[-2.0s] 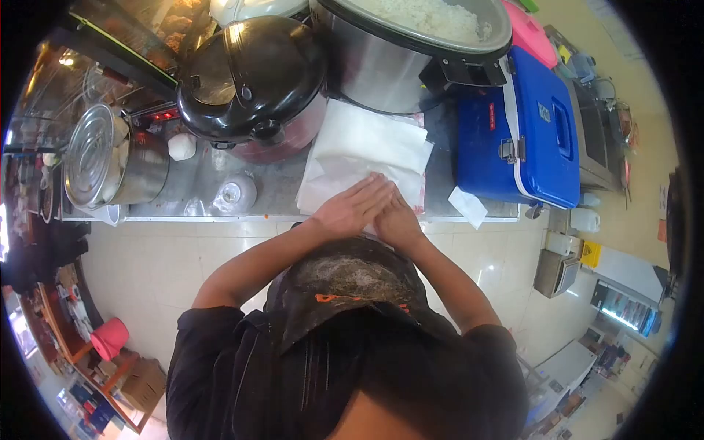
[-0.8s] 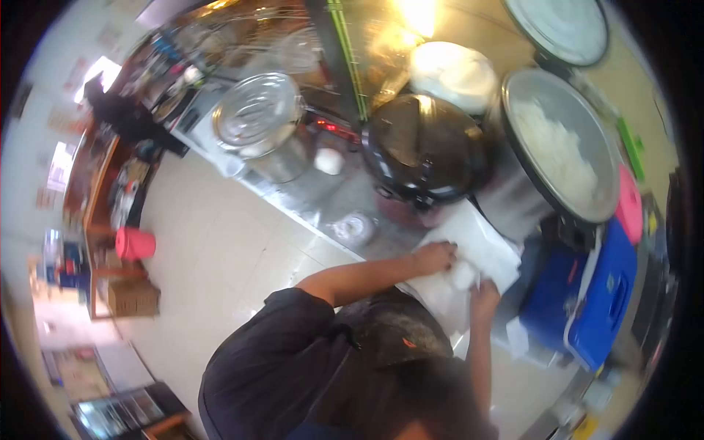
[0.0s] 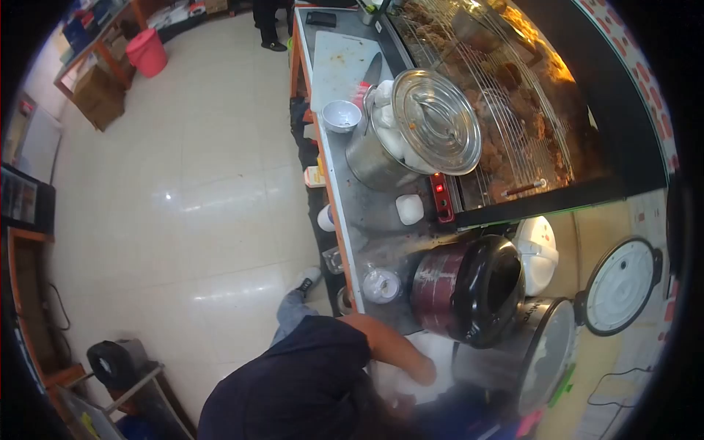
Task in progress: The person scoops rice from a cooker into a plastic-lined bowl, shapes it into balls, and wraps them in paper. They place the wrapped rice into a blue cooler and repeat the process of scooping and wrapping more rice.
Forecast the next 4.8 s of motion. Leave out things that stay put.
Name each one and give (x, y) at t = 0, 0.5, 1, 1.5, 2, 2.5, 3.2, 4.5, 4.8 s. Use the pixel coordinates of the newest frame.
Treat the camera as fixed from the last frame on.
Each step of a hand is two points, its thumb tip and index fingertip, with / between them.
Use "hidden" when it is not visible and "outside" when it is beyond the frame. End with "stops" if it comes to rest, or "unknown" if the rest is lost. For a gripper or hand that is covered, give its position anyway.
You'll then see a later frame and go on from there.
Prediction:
plastic-lined small bowl: (382, 285) (382, 285) (382, 285) (382, 285) (382, 285) (382, 292) (391, 326) (565, 367) (567, 348)
white rice paddle: hidden hidden hidden hidden (533, 370) hidden hidden (582, 371) (569, 374)
paper-wrapped rice ball: (415, 383) (430, 397) (410, 375) (392, 219) (402, 213) stops
left hand: (418, 381)/(418, 377) (419, 384)/(420, 382) (405, 390)/(419, 359) (401, 214)/(389, 210) (416, 261)/(414, 245) (379, 304)/(403, 282) (404, 322)/(418, 299) (583, 351)/(575, 360) (581, 329)/(578, 343)
right hand: (382, 401)/(397, 395) (412, 399)/(444, 386) (388, 388)/(439, 363) (431, 416)/(461, 403) (537, 389)/(538, 390) (522, 367)/(530, 356) (523, 342)/(519, 341) (574, 388)/(582, 373) (570, 384)/(569, 376)

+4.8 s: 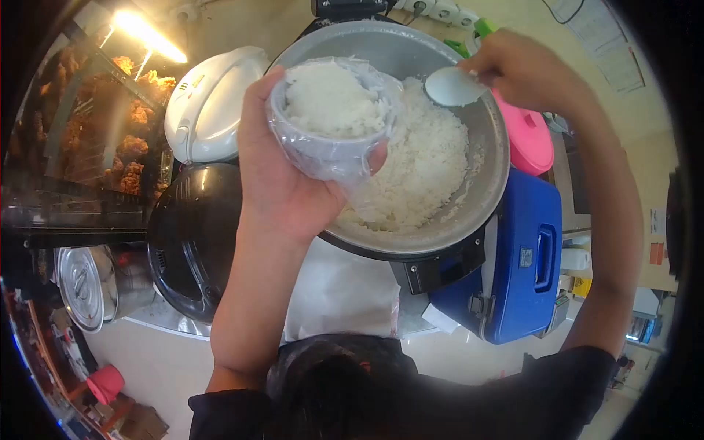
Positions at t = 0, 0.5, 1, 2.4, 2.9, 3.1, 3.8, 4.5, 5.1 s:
plastic-lined small bowl: (330, 115) (293, 130) (284, 114) (390, 163) (414, 219) (413, 235) (371, 164) (357, 228) (251, 362)
white rice paddle: (453, 86) (439, 121) (424, 155) (508, 177) (506, 249) (529, 228) (423, 207) (379, 267) (396, 127)
left hand: (274, 75)/(339, 69) (198, 92)/(288, 57) (211, 75)/(278, 58) (351, 110)/(401, 93) (394, 173)/(425, 148) (413, 190)/(435, 160) (314, 106)/(364, 88) (284, 174)/(364, 141) (201, 365)/(228, 335)
right hand: (494, 79)/(472, 73) (400, 200)/(400, 203) (454, 145)/(434, 140) (513, 240)/(491, 138) (503, 267)/(503, 180) (535, 228)/(506, 164) (437, 263)/(424, 179) (421, 236)/(444, 241) (423, 142)/(430, 154)

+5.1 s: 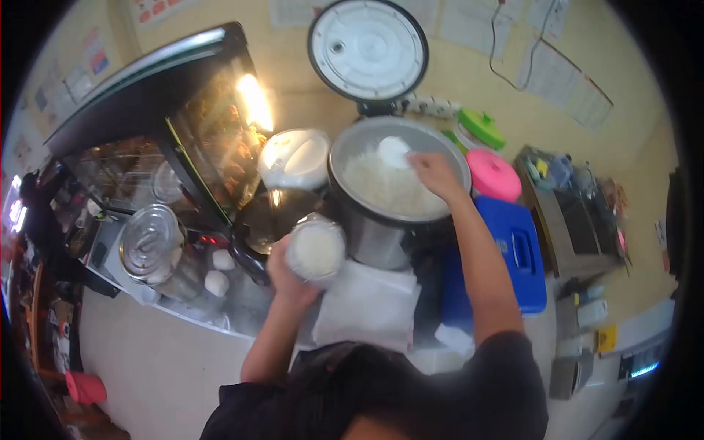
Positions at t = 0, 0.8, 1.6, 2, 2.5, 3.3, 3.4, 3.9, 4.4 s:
plastic-lined small bowl: (316, 250) (249, 358) (297, 334) (377, 302) (380, 312) (330, 320) (300, 324) (281, 324) (281, 324)
left hand: (284, 243)/(309, 227) (217, 353)/(241, 339) (275, 321)/(297, 315) (381, 315)/(377, 287) (379, 326)/(387, 301) (338, 331)/(334, 304) (310, 333)/(302, 309) (334, 350)/(345, 338) (335, 338)/(338, 330)
right hand: (408, 161)/(416, 173) (421, 172)/(420, 172) (387, 195)/(406, 188) (405, 219)/(419, 191) (449, 200)/(451, 186) (432, 163)/(440, 155) (431, 232)/(430, 211) (395, 360)/(389, 351) (401, 349)/(395, 343)

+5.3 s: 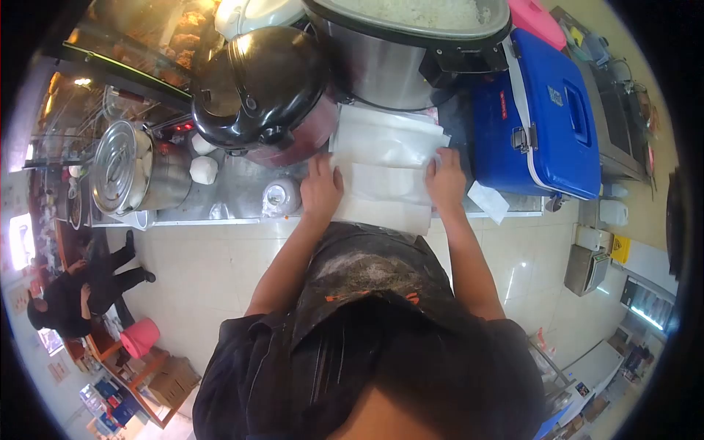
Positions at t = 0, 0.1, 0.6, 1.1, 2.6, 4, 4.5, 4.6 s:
white paper rice wrapper: (383, 176) (384, 175) (379, 175) (385, 181) (392, 178) (299, 216) (198, 195) (203, 190)
left hand: (338, 172)/(334, 166) (360, 189)/(364, 175) (390, 214)/(401, 194) (391, 214)/(396, 191) (371, 187)/(373, 180) (314, 226)/(314, 197) (193, 191)/(184, 199) (198, 187)/(193, 191)
right hand: (430, 162)/(437, 153) (416, 149)/(419, 134) (403, 141)/(399, 133) (414, 187)/(394, 167) (411, 185)/(412, 180) (304, 229)/(272, 171) (461, 14)/outside outside

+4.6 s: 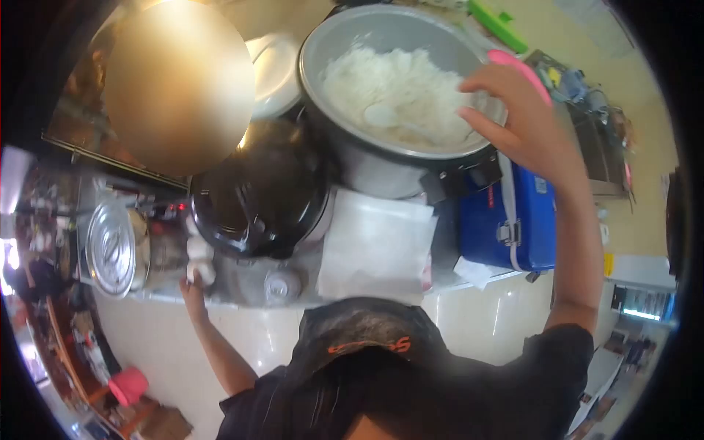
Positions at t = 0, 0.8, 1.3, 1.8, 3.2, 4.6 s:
plastic-lined small bowl: (282, 285) (288, 287) (289, 294) (260, 178) (298, 66) (377, 84)
white rice paddle: (384, 117) (377, 92) (377, 87) (378, 80) (400, 122) (383, 69)
left hand: (196, 270)/(189, 270) (301, 298)/(285, 273) (303, 304)/(281, 283) (246, 199)/(232, 140) (241, 59)/(290, 42) (350, 53)/(380, 54)
right hand: (474, 113)/(473, 91) (406, 99)/(395, 92) (370, 84)/(368, 90) (408, 79)/(412, 82) (419, 115)/(400, 119) (459, 121)/(391, 78)

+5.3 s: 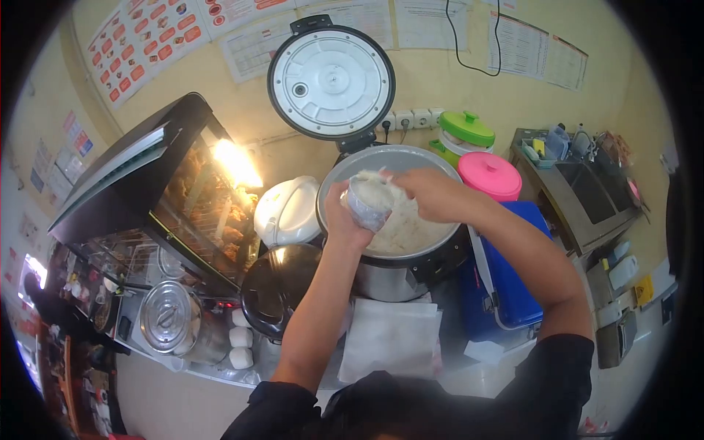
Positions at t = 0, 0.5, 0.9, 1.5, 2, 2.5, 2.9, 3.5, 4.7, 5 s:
plastic-lined small bowl: (368, 200) (359, 216) (358, 245) (286, 313) (269, 421) (275, 410) (284, 406) (301, 395) (399, 345) (401, 346)
white rice paddle: (375, 186) (398, 177) (365, 233) (394, 127) (402, 144) hidden hidden hidden hidden hidden
left hand: (347, 179)/(367, 174) (328, 204)/(355, 186) (330, 232)/(359, 214) (270, 317)/(273, 285) (256, 425)/(255, 409) (259, 417)/(264, 398) (270, 409)/(276, 390) (301, 401)/(289, 383) (401, 358)/(403, 332) (405, 360)/(407, 333)
right hand: (424, 202)/(386, 176) (419, 199)/(415, 178) (385, 240)/(380, 235) (409, 162)/(403, 146) (386, 146)/(387, 142) (415, 203)/(404, 195) (430, 197)/(418, 186) (436, 227)/(432, 197) (418, 390)/(419, 386) (414, 382)/(417, 380)

